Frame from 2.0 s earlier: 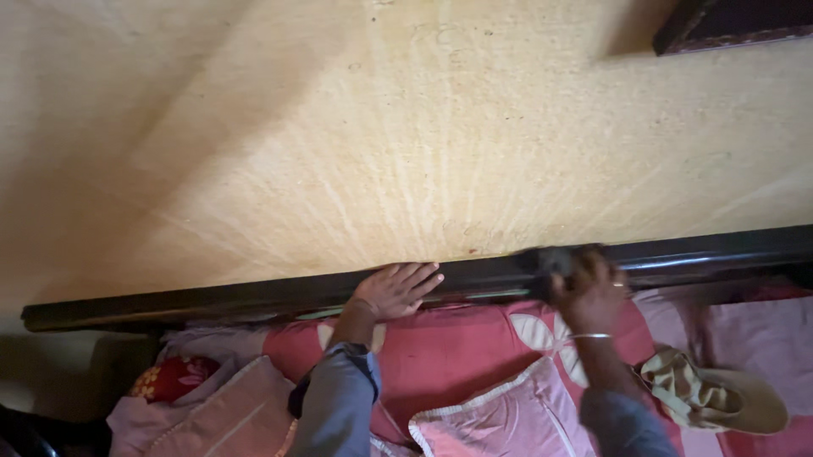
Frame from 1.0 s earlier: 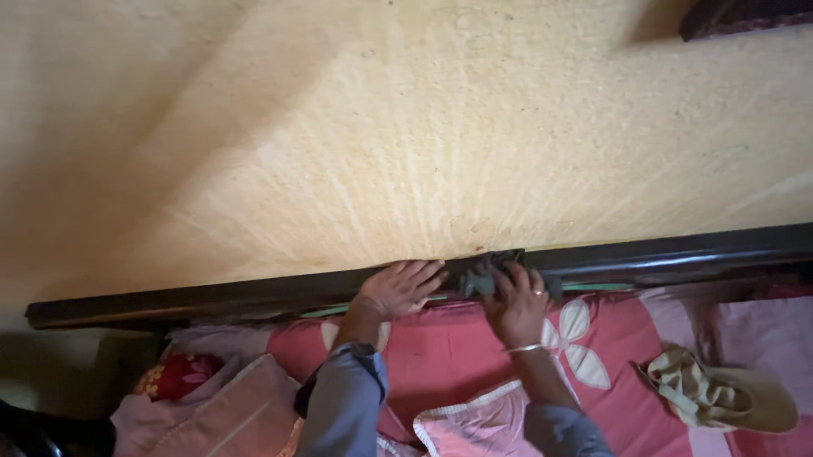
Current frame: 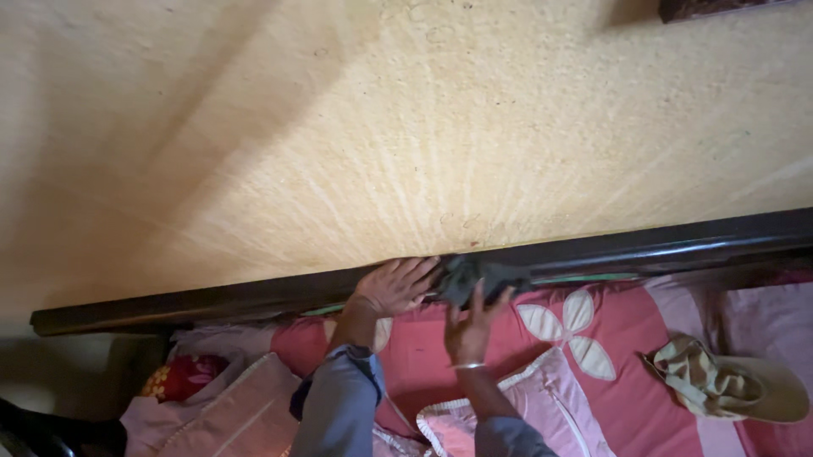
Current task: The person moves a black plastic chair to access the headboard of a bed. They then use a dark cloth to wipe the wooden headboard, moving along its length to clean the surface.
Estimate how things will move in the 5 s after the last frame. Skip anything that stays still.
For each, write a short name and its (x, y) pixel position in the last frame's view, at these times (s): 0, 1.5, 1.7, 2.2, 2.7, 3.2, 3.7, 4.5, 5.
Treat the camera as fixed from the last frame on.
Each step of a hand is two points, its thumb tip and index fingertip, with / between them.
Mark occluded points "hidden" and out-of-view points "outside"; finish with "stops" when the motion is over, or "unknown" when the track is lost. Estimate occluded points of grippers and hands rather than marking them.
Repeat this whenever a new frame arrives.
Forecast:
dark cloth: (476, 278) (616, 275) (554, 285) (567, 289) (543, 289) (534, 290) (474, 305) (510, 294) (531, 295)
right hand: (460, 302)/(488, 278) (601, 272)/(611, 261) (555, 283)/(560, 275) (554, 280)/(562, 277) (519, 284)/(524, 286) (514, 300)/(516, 296) (475, 295)/(481, 294) (495, 298)/(502, 291) (518, 303)/(520, 294)

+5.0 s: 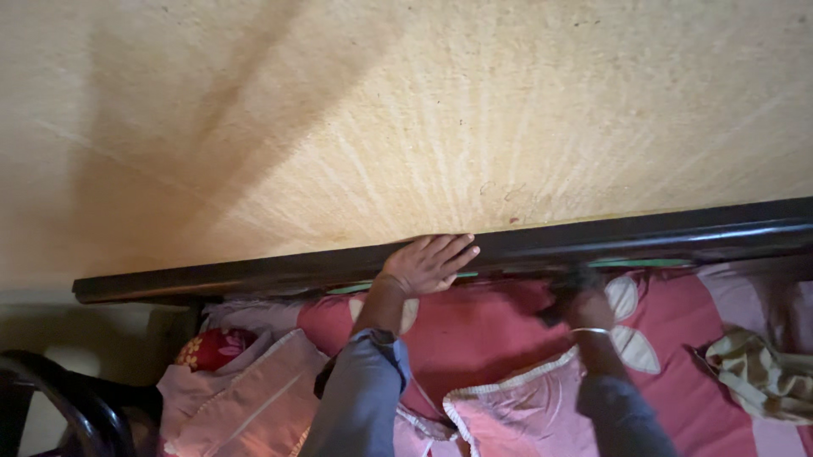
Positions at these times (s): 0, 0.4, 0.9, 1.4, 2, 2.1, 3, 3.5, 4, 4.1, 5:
dark cloth: (572, 284) (554, 282) (531, 293) (525, 285) (558, 278) (559, 277) (699, 262) (614, 272) (667, 263) (654, 262) (681, 237)
right hand: (556, 292)/(560, 283) (540, 282)/(548, 276) (523, 296)/(537, 278) (519, 289)/(515, 282) (577, 284)/(565, 261) (596, 277)/(582, 255) (682, 246)/(704, 239) (638, 255)/(650, 251) (730, 244)/(736, 232) (696, 253)/(691, 237) (676, 248)/(699, 227)

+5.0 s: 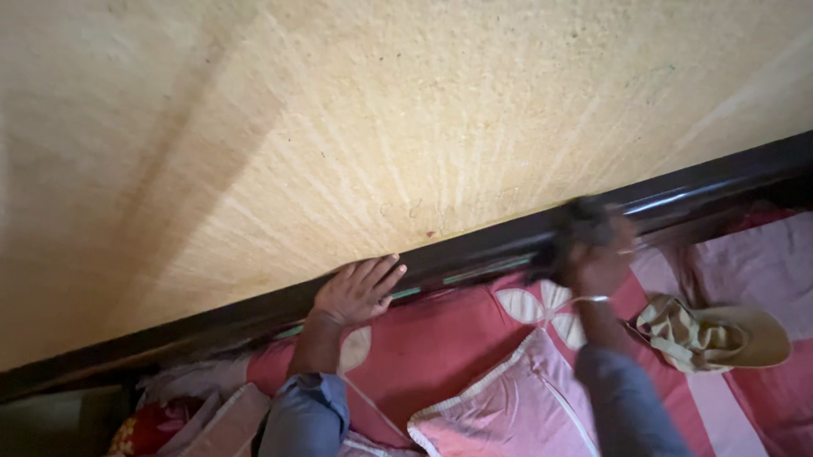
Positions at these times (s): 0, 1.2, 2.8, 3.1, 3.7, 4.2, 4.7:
dark cloth: (579, 225) (586, 215) (514, 312) (481, 308) (459, 281) (518, 265) (542, 255)
left hand: (390, 297)/(402, 266) (388, 296)/(400, 265) (435, 287)/(455, 255) (532, 236)/(572, 208) (518, 235)/(548, 213) (527, 236)/(558, 213) (540, 239)/(566, 219)
right hand: (577, 236)/(592, 213) (562, 232)/(571, 219) (520, 315)/(517, 309) (496, 310)/(492, 304) (509, 265)/(499, 254) (543, 261)/(529, 243) (549, 259)/(536, 239)

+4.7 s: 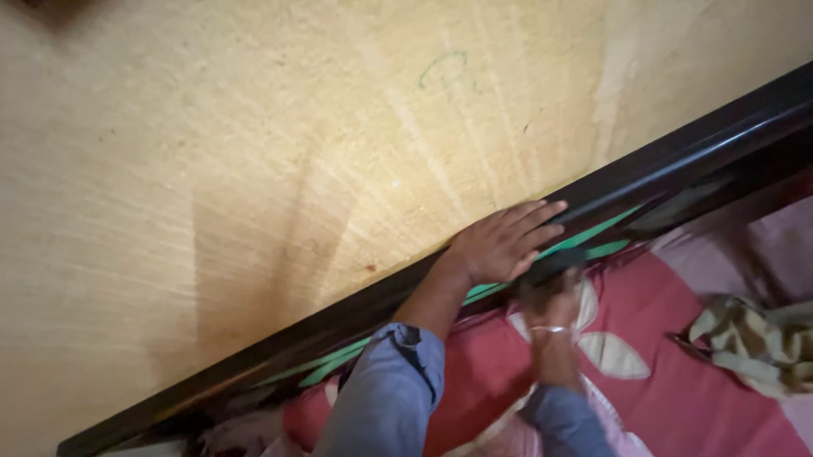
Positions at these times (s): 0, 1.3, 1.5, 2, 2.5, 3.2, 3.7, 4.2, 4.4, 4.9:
dark cloth: (553, 269) (628, 250) (631, 246) (612, 253) (633, 245) (657, 243) (602, 262) (635, 250) (631, 250) (584, 284)
left hand: (533, 255)/(559, 226) (516, 271)/(536, 244) (514, 269)/(535, 242) (512, 273)/(533, 246) (513, 268)/(533, 241) (509, 279)/(531, 251) (507, 275)/(527, 248) (513, 274)/(534, 247) (519, 272)/(542, 243) (546, 271)/(571, 242)
right hand: (561, 273)/(545, 250) (637, 240)/(635, 234) (632, 243)/(633, 240) (627, 244)/(621, 236) (611, 239)/(624, 234) (656, 224)/(656, 229) (579, 258)/(598, 255) (631, 238)/(658, 237) (613, 241)/(634, 240) (587, 287)/(603, 276)

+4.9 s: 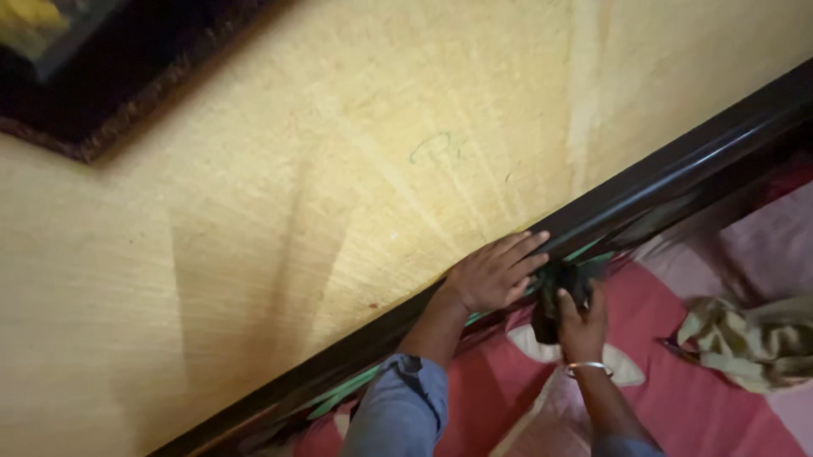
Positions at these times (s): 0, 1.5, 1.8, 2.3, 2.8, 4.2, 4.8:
dark cloth: (563, 289) (706, 197) (608, 223) (757, 139) (627, 194) (669, 225) (592, 280)
left hand: (525, 283)/(544, 257) (529, 295)/(547, 271) (521, 296)/(539, 270) (535, 293)/(554, 267) (532, 287)/(550, 262) (525, 288)/(541, 266) (520, 295)/(534, 272)
right hand: (566, 292)/(579, 281) (632, 225)/(640, 225) (573, 246)/(578, 243) (729, 157)/(737, 142) (619, 217)/(629, 208) (680, 202)/(696, 195) (607, 256)/(610, 250)

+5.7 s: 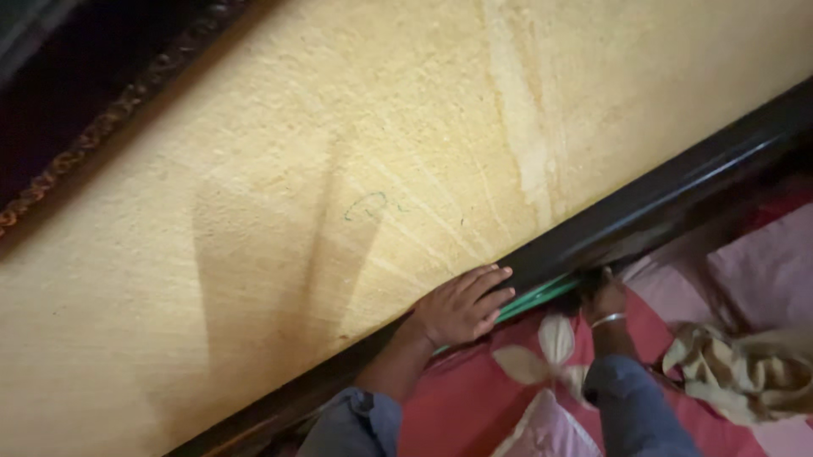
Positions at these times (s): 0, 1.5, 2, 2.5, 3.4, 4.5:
dark cloth: (594, 281) (602, 275) (557, 299) (593, 295) (572, 269) (655, 182)
left hand: (495, 314)/(509, 292) (490, 312)/(503, 289) (506, 307)/(521, 284) (512, 321)/(531, 295) (497, 326)/(515, 297) (560, 279)/(582, 233)
right hand: (606, 273)/(610, 264) (584, 278)/(595, 261) (535, 306)/(549, 287) (570, 303)/(583, 292) (534, 302)/(533, 272) (617, 212)/(631, 198)

